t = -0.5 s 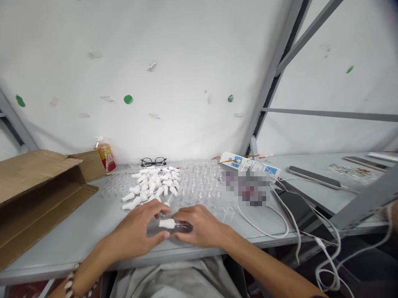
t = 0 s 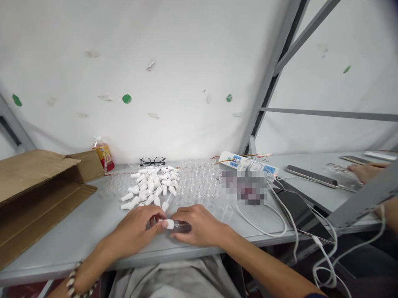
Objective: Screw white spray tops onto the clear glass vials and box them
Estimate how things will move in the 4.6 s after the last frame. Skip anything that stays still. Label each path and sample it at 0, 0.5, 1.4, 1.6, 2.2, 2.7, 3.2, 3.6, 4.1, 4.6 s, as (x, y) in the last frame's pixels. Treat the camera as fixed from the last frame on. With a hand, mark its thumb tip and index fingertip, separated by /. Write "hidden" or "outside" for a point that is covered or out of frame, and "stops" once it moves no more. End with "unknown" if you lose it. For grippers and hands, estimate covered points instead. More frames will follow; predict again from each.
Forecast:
clear glass vial: (182, 226) (182, 226) (182, 227) (181, 228) (181, 231) (181, 230) (182, 224) (184, 228) (186, 231) (188, 235)
white spray top: (168, 223) (168, 223) (167, 227) (165, 228) (164, 231) (164, 231) (166, 222) (170, 227) (182, 241) (178, 236)
left hand: (166, 229)/(167, 222) (167, 225)/(166, 229) (170, 230)/(170, 228) (170, 233)/(168, 231) (123, 195)/(125, 194) (103, 194)/(101, 199) (156, 226)/(152, 220) (167, 232)/(170, 232) (176, 249)/(179, 259) unknown
right hand: (175, 235)/(173, 227) (175, 233)/(173, 227) (170, 243)/(174, 232) (171, 244)/(177, 235) (173, 246)/(176, 236) (173, 246)/(178, 237) (171, 236)/(173, 226) (167, 248)/(179, 235) (172, 258)/(185, 250) (168, 244)/(187, 241)

